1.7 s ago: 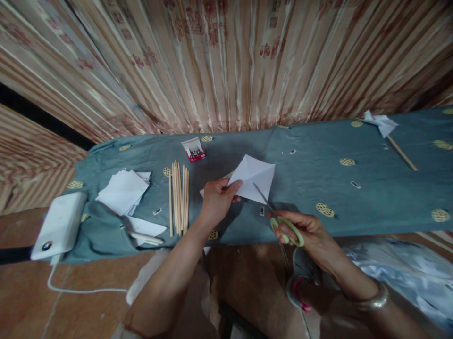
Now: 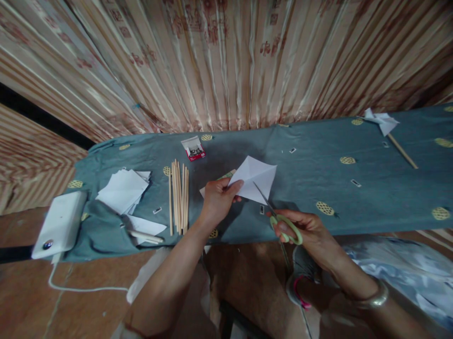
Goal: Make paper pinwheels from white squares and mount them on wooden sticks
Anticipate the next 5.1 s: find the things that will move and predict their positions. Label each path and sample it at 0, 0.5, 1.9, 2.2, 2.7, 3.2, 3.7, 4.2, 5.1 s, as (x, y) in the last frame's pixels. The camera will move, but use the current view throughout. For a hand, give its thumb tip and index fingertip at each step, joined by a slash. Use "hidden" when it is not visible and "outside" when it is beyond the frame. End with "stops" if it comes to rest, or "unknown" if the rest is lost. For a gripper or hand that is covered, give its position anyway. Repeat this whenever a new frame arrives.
creased white paper square: (253, 180) (246, 173) (267, 187) (261, 189) (239, 174) stops
green-handled scissors: (275, 216) (282, 224) (289, 189) (285, 189) (281, 204) (271, 222) stops
left hand: (243, 182)/(240, 192) (237, 176)/(235, 186) (286, 216)/(275, 197) (268, 203)/(263, 200) (245, 180)/(240, 184) stops
right hand: (276, 224)/(268, 217) (288, 238)/(272, 229) (278, 196)/(282, 184) (272, 198)/(278, 185) (274, 213)/(268, 204) (268, 236)/(258, 226) stops

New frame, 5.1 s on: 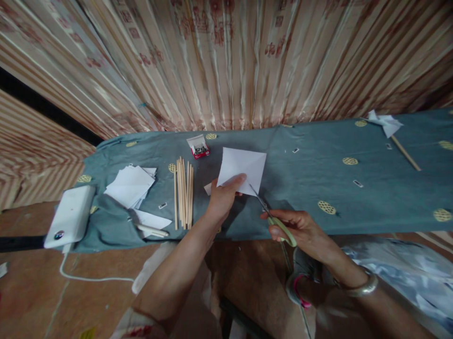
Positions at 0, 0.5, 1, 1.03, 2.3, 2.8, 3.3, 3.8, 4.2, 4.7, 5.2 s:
creased white paper square: (243, 170) (245, 172) (246, 173) (246, 173) (251, 177) (251, 177) (251, 177) (253, 178) (253, 178) (253, 177) (241, 173)
green-handled scissors: (271, 217) (273, 216) (272, 215) (272, 216) (274, 215) (274, 215) (274, 215) (273, 215) (273, 214) (272, 216) (287, 224)
left hand: (247, 175)/(243, 179) (247, 182)/(242, 182) (248, 183)/(243, 184) (248, 183)/(244, 184) (252, 187)/(248, 191) (253, 187)/(248, 190) (254, 188)/(249, 190) (255, 188)/(250, 190) (255, 188)/(250, 190) (254, 182)/(248, 185) (243, 176)/(237, 174)
right hand: (268, 229)/(261, 221) (269, 227)/(261, 220) (268, 228)/(262, 220) (268, 228)/(262, 220) (269, 227)/(261, 219) (269, 226)/(261, 219) (269, 226)/(262, 220) (268, 226)/(262, 220) (268, 226)/(263, 219) (269, 229)/(263, 221) (292, 238)/(276, 231)

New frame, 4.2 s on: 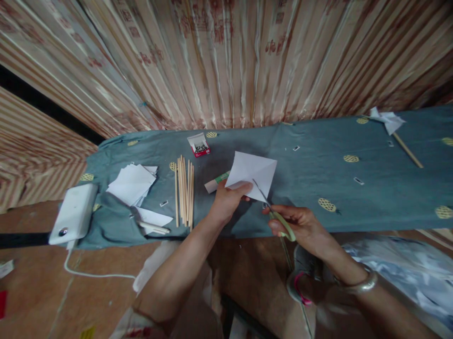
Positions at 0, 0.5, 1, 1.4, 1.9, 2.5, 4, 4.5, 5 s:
creased white paper square: (253, 175) (253, 175) (241, 170) (262, 186) (266, 198) (265, 186) (241, 164) stops
green-handled scissors: (273, 211) (272, 213) (287, 221) (319, 184) (296, 183) (297, 179) (266, 214) stops
left hand: (255, 185)/(250, 188) (254, 179)/(248, 182) (243, 174)/(237, 171) (257, 192)/(254, 189) (264, 199)/(262, 195) (262, 187)/(259, 185) (237, 168)/(235, 170) stops
right hand: (268, 222)/(263, 216) (269, 225)/(263, 218) (291, 234)/(276, 228) (306, 192)/(303, 184) (278, 196)/(282, 185) (279, 185)/(285, 187) (262, 224)/(254, 218) (261, 226)/(255, 218) (258, 225)/(256, 217)

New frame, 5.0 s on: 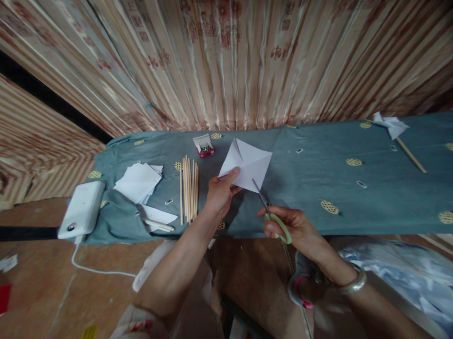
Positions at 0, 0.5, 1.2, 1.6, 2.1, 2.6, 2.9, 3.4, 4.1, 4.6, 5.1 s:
creased white paper square: (246, 165) (250, 168) (252, 170) (253, 171) (253, 172) (253, 172) (253, 171) (248, 168) (271, 189) (274, 193) (280, 195)
green-handled scissors: (269, 213) (269, 211) (270, 211) (270, 210) (270, 210) (270, 210) (270, 210) (271, 216) (311, 183) (312, 184) (317, 183)
left hand: (243, 169)/(239, 170) (247, 171)/(243, 172) (249, 173)/(245, 175) (251, 174)/(246, 176) (251, 174)/(246, 175) (251, 174)/(246, 176) (250, 174)/(246, 175) (246, 171)/(242, 171) (268, 189)/(265, 189) (271, 193)/(266, 194) (267, 195)/(261, 196)
right hand: (263, 224)/(259, 217) (264, 223)/(260, 216) (264, 221)/(259, 215) (264, 220)/(259, 215) (264, 219)/(259, 215) (264, 220)/(260, 215) (264, 220)/(261, 214) (265, 227)/(259, 222) (292, 194)/(295, 185) (291, 194)/(297, 185) (296, 194)/(301, 185)

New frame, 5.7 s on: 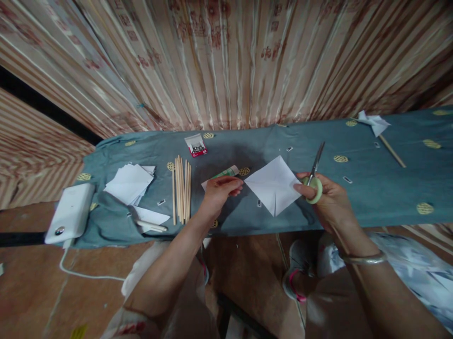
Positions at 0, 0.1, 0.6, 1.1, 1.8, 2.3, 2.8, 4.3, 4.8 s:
creased white paper square: (275, 186) (278, 177) (249, 176) (244, 168) (238, 163) (240, 165) (242, 166) (244, 168) (245, 170)
green-handled scissors: (313, 175) (318, 174) (284, 178) (268, 188) (261, 210) stops
left hand: (243, 180)/(242, 183) (243, 179)/(243, 181) (265, 190)/(262, 187) (246, 176)/(240, 181) (239, 170)/(235, 176) (242, 172)/(237, 178) (242, 173)/(237, 180) (244, 175)/(240, 182) (246, 177)/(242, 183)
right hand: (293, 184)/(299, 178) (295, 180)/(301, 176) (266, 185)/(272, 179) (257, 193)/(257, 194) (253, 221)/(251, 218) (253, 220)/(251, 217) (252, 221)/(251, 217) (253, 217)/(252, 214) (253, 219)/(253, 213)

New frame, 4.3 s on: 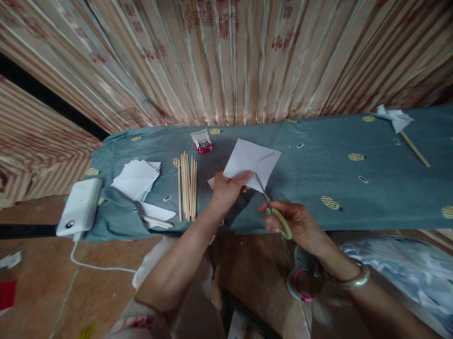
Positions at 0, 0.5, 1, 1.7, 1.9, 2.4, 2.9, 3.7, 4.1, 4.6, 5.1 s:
creased white paper square: (253, 165) (254, 167) (255, 167) (254, 168) (254, 168) (254, 166) (249, 163) (269, 190) (267, 188) stops
green-handled scissors: (271, 207) (272, 206) (271, 206) (271, 206) (271, 207) (271, 207) (292, 211) (326, 182) (323, 175) stops
green and white glue stick: (224, 176) (224, 176) (224, 176) (224, 176) (224, 176) (224, 176) (224, 176) (224, 176) (224, 176) (227, 176) (242, 173)
left hand: (253, 172)/(249, 179) (255, 174)/(250, 180) (256, 176)/(250, 182) (257, 176)/(250, 181) (256, 176)/(250, 182) (257, 175)/(251, 181) (253, 171)/(247, 173) (269, 197)/(264, 196) (258, 188)/(257, 175) (223, 186)/(222, 171) (237, 183)/(237, 181)
right hand: (264, 217)/(261, 213) (263, 218)/(261, 212) (262, 217)/(262, 211) (262, 217)/(262, 212) (263, 216)/(262, 211) (261, 217)/(261, 212) (282, 218)/(284, 209) (322, 185)/(332, 180) (322, 180)/(326, 180) (318, 178)/(321, 175) (279, 183)/(277, 181)

